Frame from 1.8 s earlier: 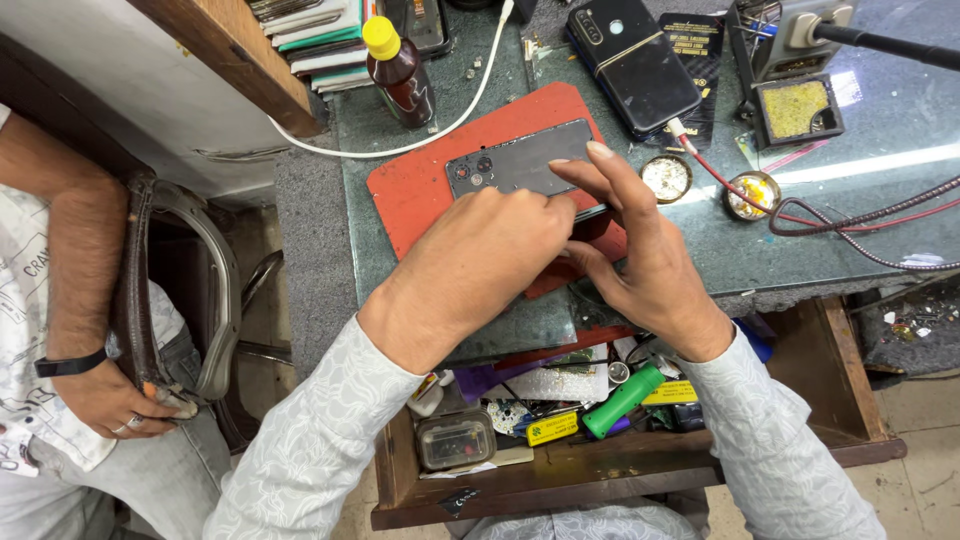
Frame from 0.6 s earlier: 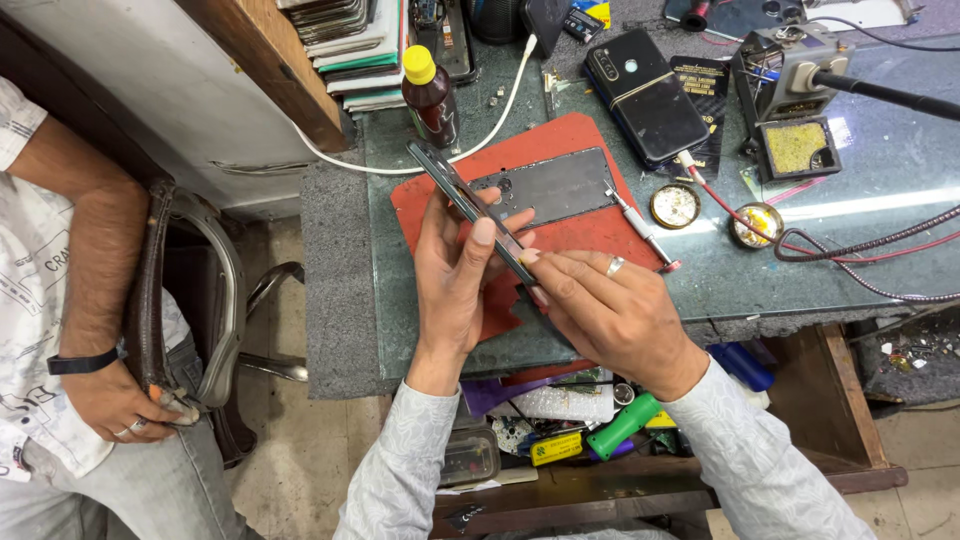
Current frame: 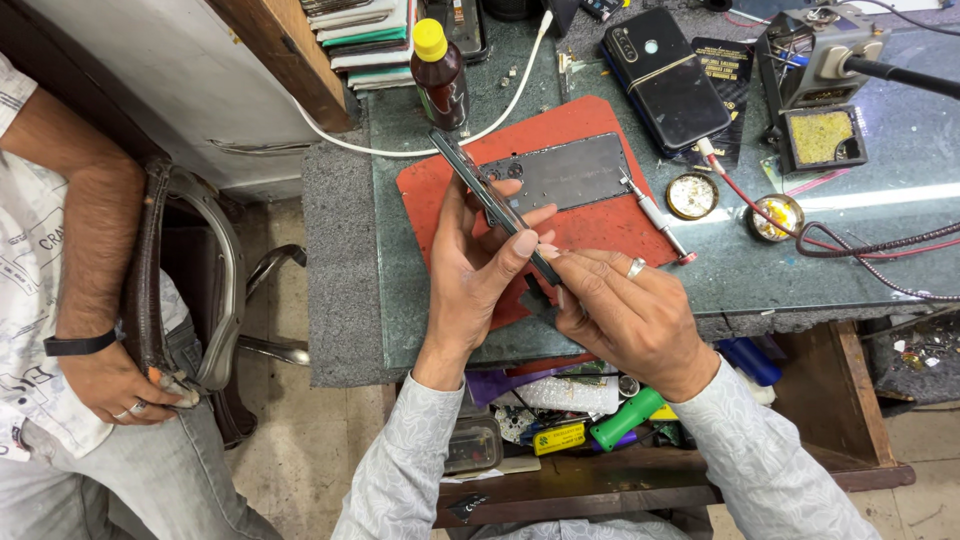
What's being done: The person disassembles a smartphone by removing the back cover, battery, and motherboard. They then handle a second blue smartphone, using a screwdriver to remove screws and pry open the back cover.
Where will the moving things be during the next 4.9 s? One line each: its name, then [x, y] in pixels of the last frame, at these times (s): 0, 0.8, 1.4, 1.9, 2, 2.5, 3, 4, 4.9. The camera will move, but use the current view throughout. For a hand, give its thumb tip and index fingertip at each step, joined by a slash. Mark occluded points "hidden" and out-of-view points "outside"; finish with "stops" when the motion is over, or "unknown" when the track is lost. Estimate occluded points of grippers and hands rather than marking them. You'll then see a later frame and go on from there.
smartphone body: [497, 208] [487, 211] [488, 205] [496, 210] [498, 210] [494, 209] [497, 214] [506, 211] [443, 205]
black plastic phone midframe: hidden [493, 200] [495, 198] [507, 199] [510, 200] [510, 199] [516, 196] [574, 173] [614, 152]
yellow-edged phone battery: hidden hidden hidden hidden hidden hidden [521, 234] [519, 225] [456, 222]
black phone motherboard: hidden hidden hidden hidden hidden hidden hidden [484, 157] [416, 154]
left hand: [530, 238]/[490, 169] [503, 234]/[499, 171] [503, 229]/[504, 166] [510, 232]/[515, 171] [509, 234]/[517, 171] [506, 232]/[517, 175] [508, 228]/[522, 175] [501, 234]/[528, 180] [405, 230]/[451, 167]
right hand: [566, 276]/[555, 255] [567, 286]/[543, 240] [570, 272]/[558, 244] [590, 266]/[570, 246] [586, 269]/[565, 246] [576, 276]/[557, 241] [582, 282]/[561, 265] [633, 224]/[640, 197] [646, 192]/[676, 160]

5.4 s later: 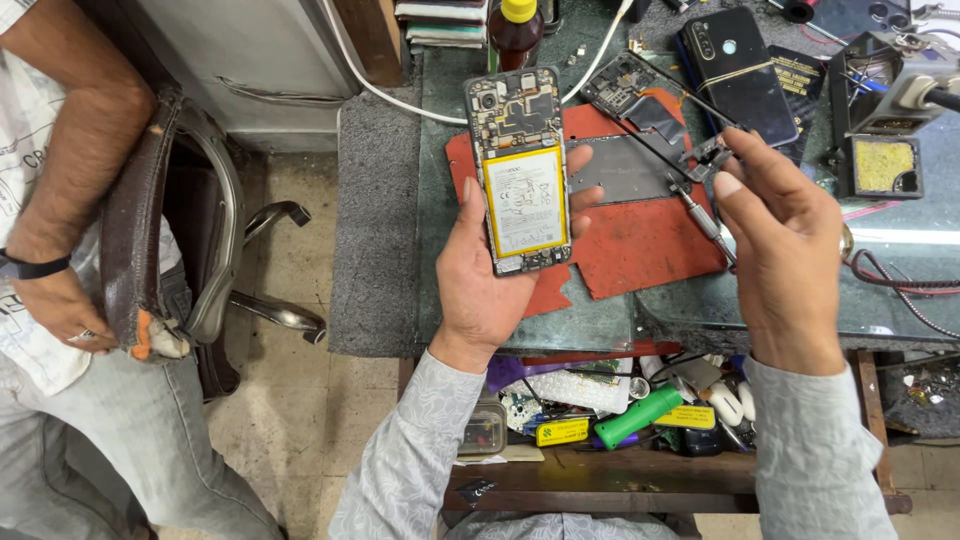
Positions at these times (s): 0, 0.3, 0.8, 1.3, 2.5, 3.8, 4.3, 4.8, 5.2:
smartphone body: [519, 171] [520, 180] [573, 197] [621, 225] [639, 237] [651, 242] stops
yellow-edged phone battery: [526, 201] [525, 210] [571, 228] [613, 254] [627, 266] [637, 272] stops
black phone motherboard: [513, 111] [517, 117] [581, 140] [640, 172] [663, 191] [675, 198] [674, 197] [676, 196] [680, 204]
left hand: [460, 179]/[536, 134] [520, 206]/[548, 152] [588, 244]/[610, 184] [631, 259]/[650, 218] [647, 276]/[655, 232] [652, 285]/[664, 237] [651, 284]/[658, 234] [651, 280]/[670, 233] [652, 282]/[669, 238]
right hand: [723, 180]/[733, 131] [710, 210]/[723, 177] [660, 241]/[682, 229] [686, 246]/[708, 233] [678, 247]/[698, 226] [684, 249]/[700, 229] [677, 250]/[695, 230] [689, 245]/[720, 223] [688, 250]/[709, 238]

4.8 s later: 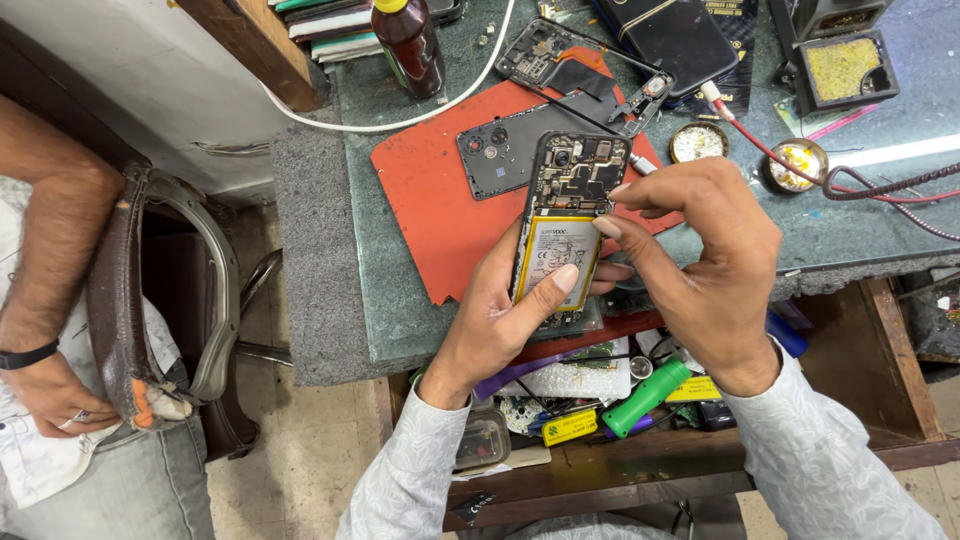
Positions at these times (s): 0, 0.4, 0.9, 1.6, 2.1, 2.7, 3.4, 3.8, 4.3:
smartphone body: [567, 225] [569, 229] [573, 239] [575, 235] [570, 230] [511, 211] [510, 211] [527, 217] [487, 208]
yellow-edged phone battery: [558, 261] [560, 263] [559, 267] [561, 266] [557, 266] [520, 244] [548, 228] [576, 181] [572, 182]
black phone motherboard: [581, 172] [586, 180] [591, 202] [591, 196] [584, 183] [500, 152] [496, 144] [514, 149] [465, 142]
left hand: [571, 267]/[590, 213] [572, 270]/[588, 218] [570, 282]/[581, 234] [575, 280]/[586, 230] [548, 266]/[583, 221] [468, 228]/[540, 188] [514, 242]/[535, 184] [535, 244]/[530, 166] [466, 223]/[503, 170]
right hand: [607, 222]/[629, 192] [609, 227]/[622, 210] [618, 237]/[629, 235] [623, 233]/[637, 223] [609, 227]/[631, 206] [548, 299]/[551, 282] [571, 280]/[601, 281] [587, 255]/[590, 240] [568, 233]/[603, 177]

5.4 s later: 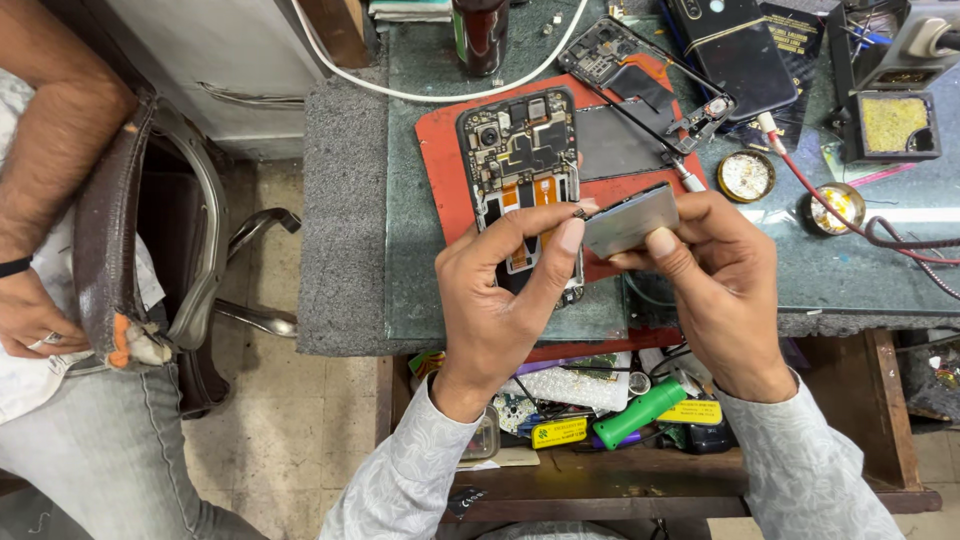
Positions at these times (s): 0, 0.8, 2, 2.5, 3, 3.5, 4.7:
smartphone body: [523, 195] [527, 194] [552, 212] [545, 210] [546, 210] [546, 209] [511, 193]
yellow-edged phone battery: [629, 220] [639, 229] [663, 244] [653, 241] [655, 236] [654, 230] [657, 197]
black phone motherboard: [519, 138] [523, 137] [553, 155] [547, 152] [549, 153] [548, 152] [495, 133]
left hand: [574, 230]/[580, 209] [579, 242]/[587, 234] [596, 266]/[606, 252] [592, 263]/[599, 243] [598, 264]/[600, 249] [601, 268]/[600, 246] [548, 203]/[565, 187]
right hand: [656, 234]/[643, 218] [663, 232]/[656, 222] [664, 238]/[663, 225] [664, 237]/[660, 225] [660, 239]/[653, 227] [661, 235]/[653, 224] [694, 216]/[676, 200]

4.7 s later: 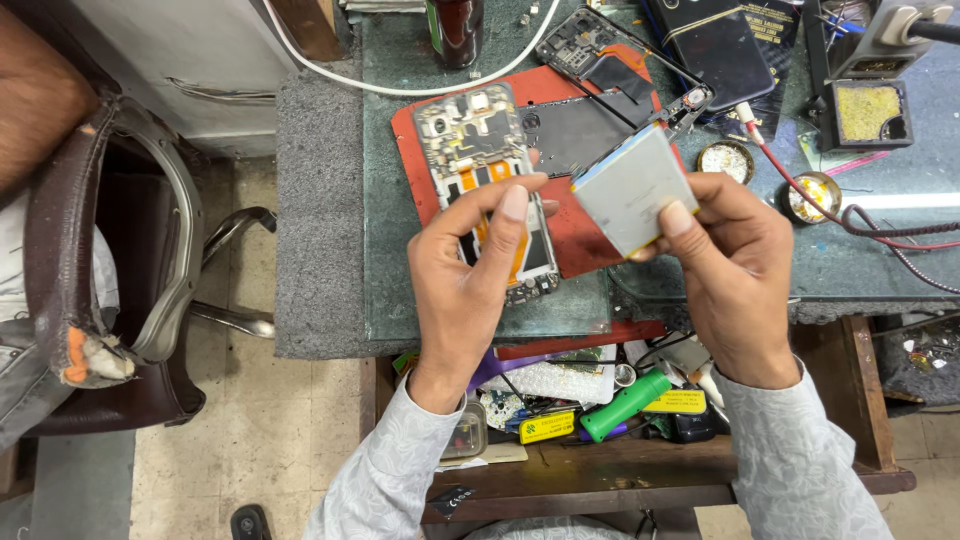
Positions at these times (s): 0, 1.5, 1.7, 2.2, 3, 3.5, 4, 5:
smartphone body: [486, 189] [513, 203] [500, 199] [460, 196] [594, 241] [604, 239] [610, 237] [628, 234]
yellow-edged phone battery: [634, 191] [618, 224] [614, 222] [632, 232] [664, 227] stops
black phone motherboard: [468, 127] [510, 144] [495, 138] [432, 124] [605, 177] [617, 183] [625, 185] [639, 283]
left hand: [524, 199]/[542, 182] [563, 228]/[563, 218] [540, 217]/[548, 207] [419, 212]/[349, 131] [587, 241]/[578, 154] [594, 247]/[585, 166] [602, 242]/[594, 165] [579, 290]/[601, 199]
right hand: [672, 209]/[654, 193] [655, 219]/[650, 195] [660, 212]/[653, 191] [659, 202]/[657, 190] [649, 221]/[682, 194] [627, 233]/[686, 167] [626, 236]/[690, 184] [643, 254]/[721, 216]

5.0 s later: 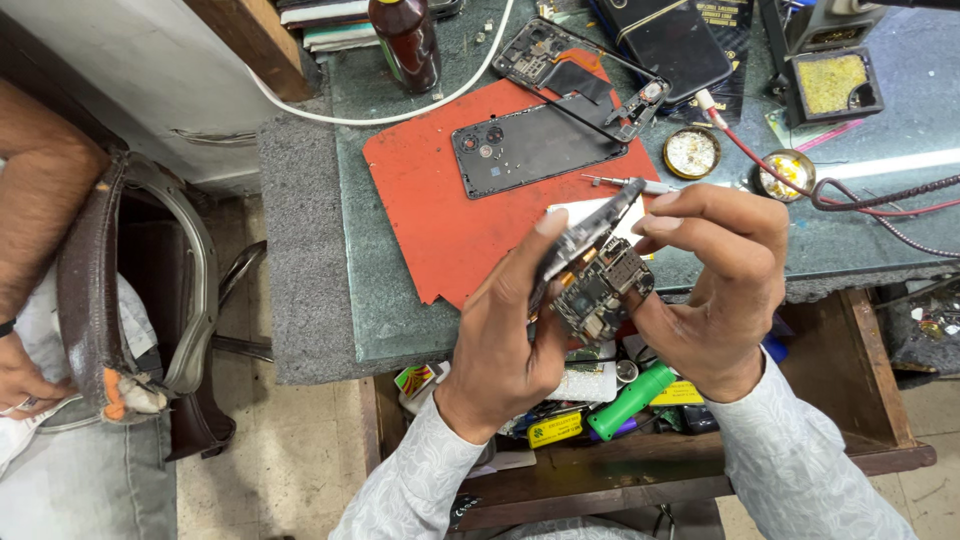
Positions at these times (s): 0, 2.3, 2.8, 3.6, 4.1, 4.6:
smartphone body: [585, 243] [585, 241] [553, 260] [554, 262] [542, 256] [555, 261]
black phone motherboard: [602, 289] [593, 189] [557, 199] [554, 198] [539, 195] [554, 199]
left hand: [551, 300]/[548, 215] [584, 249]/[574, 202] [531, 235]/[535, 193] [513, 231]/[534, 201] [507, 234]/[527, 208] [520, 232]/[540, 203]
right hand: [607, 260]/[667, 219] [628, 204]/[667, 176] [595, 241]/[611, 226] [563, 264]/[555, 227] [549, 272]/[538, 226] [581, 265]/[578, 237]

